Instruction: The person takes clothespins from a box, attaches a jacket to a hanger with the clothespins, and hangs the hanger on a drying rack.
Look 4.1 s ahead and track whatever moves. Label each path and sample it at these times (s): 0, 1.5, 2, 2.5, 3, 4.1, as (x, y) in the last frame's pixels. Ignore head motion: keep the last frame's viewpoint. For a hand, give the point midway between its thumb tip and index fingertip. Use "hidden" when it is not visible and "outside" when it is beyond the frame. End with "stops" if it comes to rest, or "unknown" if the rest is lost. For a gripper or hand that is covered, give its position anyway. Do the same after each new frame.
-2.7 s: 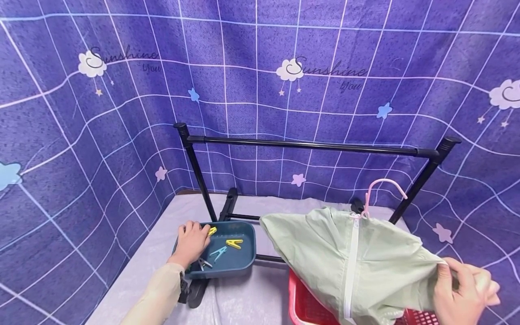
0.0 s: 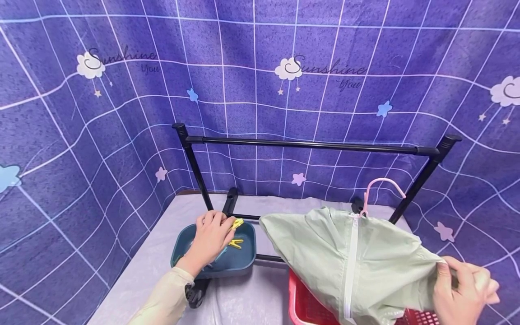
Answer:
yellow clothespin: (237, 223) (253, 230) (256, 230) (259, 231) (265, 232) (291, 238)
left hand: (229, 224) (244, 230) (247, 230) (251, 230) (258, 230) (283, 237)

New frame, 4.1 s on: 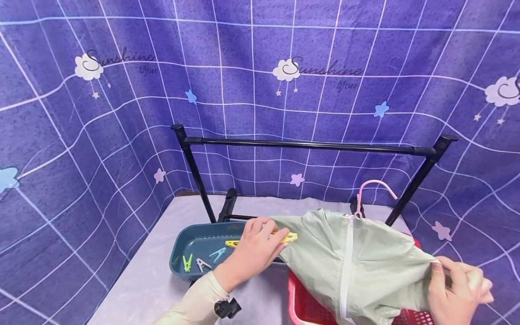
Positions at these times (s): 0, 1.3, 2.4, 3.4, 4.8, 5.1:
yellow clothespin: (290, 237) (314, 244) (332, 244) (356, 246) (369, 243) (372, 242)
left hand: (282, 237) (306, 243) (324, 244) (346, 247) (360, 244) (363, 242)

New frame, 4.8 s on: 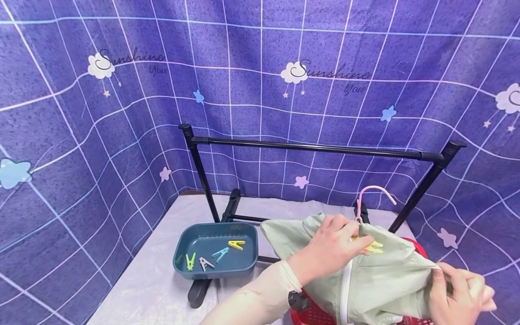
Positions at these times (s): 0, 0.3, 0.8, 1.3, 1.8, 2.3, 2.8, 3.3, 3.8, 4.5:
pink clothes hanger: (359, 202) (359, 202) (359, 202) (357, 201) (356, 200) (351, 201) (347, 203) (347, 204) (347, 203) (342, 203)
yellow clothespin: (375, 247) (378, 246) (380, 243) (382, 240) (383, 239) (383, 238) (385, 241) (384, 242) (384, 243) (392, 248)
left hand: (365, 247) (368, 245) (370, 243) (372, 239) (372, 234) (370, 231) (374, 233) (374, 234) (373, 235) (382, 241)
right hand: (434, 265) (434, 266) (434, 266) (433, 265) (431, 264) (429, 265) (426, 265) stops

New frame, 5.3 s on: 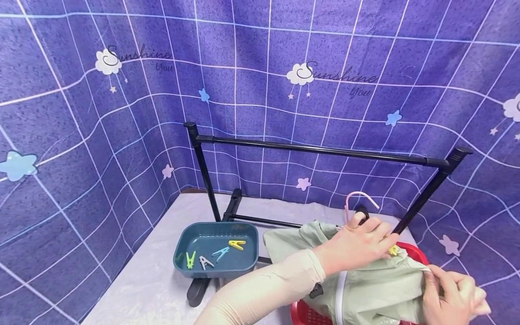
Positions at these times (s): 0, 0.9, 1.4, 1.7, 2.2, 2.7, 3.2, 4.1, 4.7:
left hand: (388, 245) (383, 246) (389, 249) (391, 251) (392, 250) (375, 246) (362, 243) (345, 241) (330, 244)

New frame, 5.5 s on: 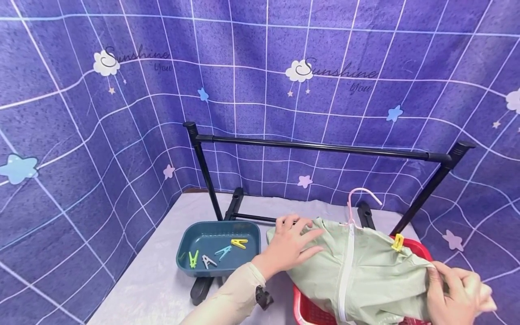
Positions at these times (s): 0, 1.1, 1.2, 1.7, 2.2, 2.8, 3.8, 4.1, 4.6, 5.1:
left hand: (316, 241) (300, 238) (298, 237) (284, 234) (278, 233) (268, 233) (254, 230) (250, 229) (243, 230) (235, 231)

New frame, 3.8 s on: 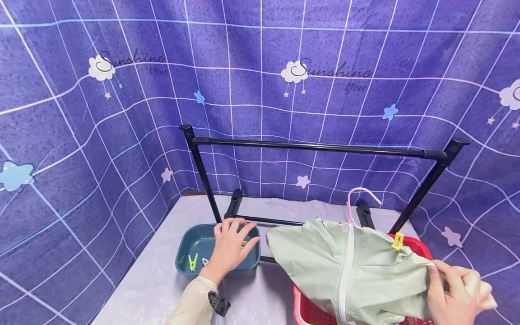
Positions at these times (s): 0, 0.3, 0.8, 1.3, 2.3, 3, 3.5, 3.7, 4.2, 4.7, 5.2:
left hand: (252, 231) (248, 231) (242, 232) (234, 233) (224, 233) (221, 240) (219, 244) (217, 247) (218, 248) (218, 250) (215, 253)

